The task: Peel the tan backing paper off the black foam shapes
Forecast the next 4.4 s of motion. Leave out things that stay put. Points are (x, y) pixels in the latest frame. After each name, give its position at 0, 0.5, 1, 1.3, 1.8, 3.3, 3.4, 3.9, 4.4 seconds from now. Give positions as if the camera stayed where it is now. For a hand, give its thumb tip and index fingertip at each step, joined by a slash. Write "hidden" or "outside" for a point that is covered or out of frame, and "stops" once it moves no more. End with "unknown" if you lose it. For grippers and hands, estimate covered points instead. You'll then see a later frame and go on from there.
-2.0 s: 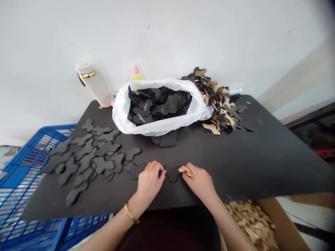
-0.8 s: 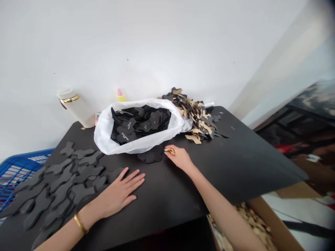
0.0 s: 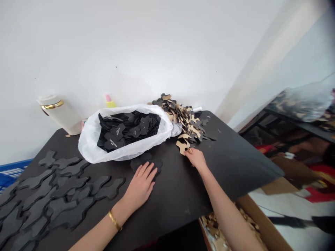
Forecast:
black foam shape with tan backing: (183, 147) (165, 187) (162, 192) (162, 193) (160, 201) (149, 178) (150, 178) (144, 204) (143, 204)
bunch of tan backing papers: (189, 151) (183, 202) (175, 192) (177, 197) (176, 182) (162, 173) (161, 172) (157, 192) (154, 199)
left hand: (151, 181)/(157, 169) (158, 183)/(159, 178) (160, 193)/(160, 182) (160, 197)/(161, 184) (153, 211)/(156, 217) (139, 178)/(140, 179) (140, 178)/(140, 179) (133, 206)/(130, 211) (133, 208)/(134, 214)
right hand: (185, 152)/(187, 155) (173, 195)/(177, 195) (169, 192)/(164, 194) (167, 194)/(167, 199) (177, 174)/(175, 176) (161, 174)/(163, 177) (161, 175)/(163, 177) (157, 193)/(161, 197) (158, 198)/(156, 197)

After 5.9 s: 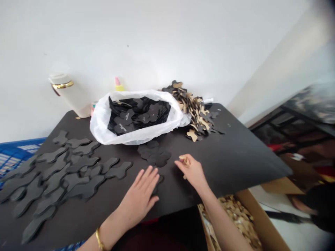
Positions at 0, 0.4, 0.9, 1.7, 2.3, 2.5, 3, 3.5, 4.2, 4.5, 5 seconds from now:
black foam shape with tan backing: (192, 135) (192, 135) (169, 180) (162, 178) (160, 181) (160, 182) (162, 186) (163, 186) (167, 185) (166, 188) (139, 179)
bunch of tan backing papers: (185, 162) (199, 140) (178, 183) (174, 179) (173, 186) (174, 187) (172, 189) (178, 188) (178, 187) (177, 179) (191, 186)
left hand: (156, 192)/(160, 176) (150, 202)/(160, 185) (164, 181)/(172, 179) (159, 179)/(160, 165) (160, 184)/(160, 175) (160, 184)/(160, 175) (159, 187)/(160, 179) (160, 189)/(161, 179) (159, 190)/(168, 194) (157, 194)/(163, 200) (142, 178)/(140, 177)
right hand: (177, 160)/(180, 160) (195, 136)/(197, 139) (169, 172)/(172, 179) (168, 180)/(166, 182) (163, 180)/(166, 187) (163, 181)/(167, 187) (169, 190)/(164, 191) (168, 185)/(165, 188) (167, 181)/(170, 185) (176, 167)/(173, 171) (187, 172)/(187, 171)

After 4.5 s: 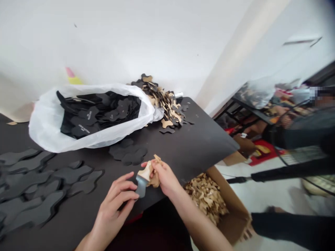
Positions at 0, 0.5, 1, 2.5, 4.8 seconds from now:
black foam shape with tan backing: (141, 185) (109, 183) (130, 170) (125, 188) hidden
bunch of tan backing papers: (153, 173) (167, 176) (152, 174) (147, 183) hidden
left hand: (132, 193)/(139, 198) (114, 182)/(113, 181) (121, 171)/(121, 171) (117, 194)/(118, 196) (122, 210)/(135, 185)
right hand: (151, 162)/(149, 166) (162, 165)/(163, 163) (146, 167)/(150, 171) (146, 184)/(144, 185) (229, 170)/(226, 170)

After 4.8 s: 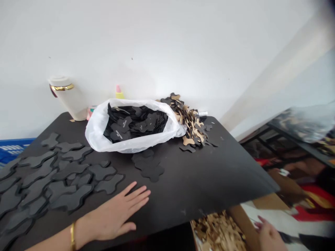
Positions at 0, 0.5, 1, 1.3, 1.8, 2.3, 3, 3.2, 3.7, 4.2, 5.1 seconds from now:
black foam shape with tan backing: (188, 141) (188, 141) (163, 192) (155, 189) (152, 193) (151, 198) (149, 202) (145, 200) (145, 210) (143, 207) (155, 179)
small wad of tan backing paper: hidden hidden hidden hidden hidden hidden (163, 186) (175, 176) (174, 183) (174, 191) (170, 174)
left hand: (133, 223)/(149, 200) (130, 199)/(144, 188) (156, 195)/(165, 195) (151, 191)/(152, 192) (150, 191)/(151, 193) (148, 200)/(153, 196) (136, 214)/(138, 218) (134, 213)/(137, 216) (138, 222)/(145, 225) (131, 217)/(131, 221) (143, 180)/(143, 181)
right hand: (261, 216)/(256, 214) (193, 141)/(193, 140) (163, 186)/(165, 196) (163, 186)/(160, 188) (158, 191)/(154, 196) (155, 196)/(155, 201) (167, 175)/(169, 179) (169, 175)/(169, 175) (147, 199)/(146, 201) (169, 186)/(171, 191) (164, 174)/(167, 178)

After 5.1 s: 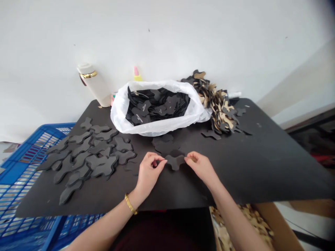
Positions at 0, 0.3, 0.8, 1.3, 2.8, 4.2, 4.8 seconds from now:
black foam shape with tan backing: (175, 162) (174, 157) (173, 157) (163, 180) (138, 166) stops
black foam shape with tan backing: (211, 135) (211, 135) (211, 135) (211, 135) (169, 173) (163, 180) (168, 160)
small wad of tan backing paper: (192, 159) (189, 154) hidden hidden (187, 187) (197, 167) (187, 162)
left hand: (164, 162)/(163, 163) (163, 156)/(163, 159) (161, 157)/(162, 159) (150, 177)/(144, 178) (161, 173)/(165, 172) (156, 182)/(156, 186) (156, 156)/(155, 158)
right hand: (185, 159)/(188, 162) (183, 154)/(185, 157) (183, 156)/(183, 157) (175, 176)/(178, 177) (173, 183)/(171, 184) (197, 158)/(198, 163) (178, 159)/(181, 164)

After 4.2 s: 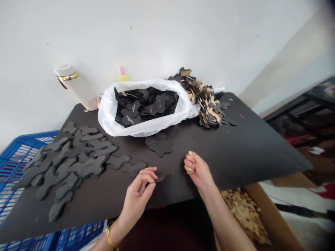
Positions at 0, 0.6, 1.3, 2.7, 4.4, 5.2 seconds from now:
black foam shape with tan backing: (160, 178) (162, 158) (161, 150) hidden hidden hidden
small wad of tan backing paper: (191, 162) (181, 158) (175, 151) hidden hidden hidden
left hand: (153, 181)/(153, 185) (151, 156)/(150, 158) (152, 147)/(151, 149) (157, 193)/(171, 180) (154, 161)/(157, 151) (159, 168)/(164, 160)
right hand: (190, 153)/(191, 157) (173, 156)/(176, 161) (171, 149)/(172, 151) (218, 127)/(218, 121) (220, 108)/(221, 108) (207, 142)/(208, 139)

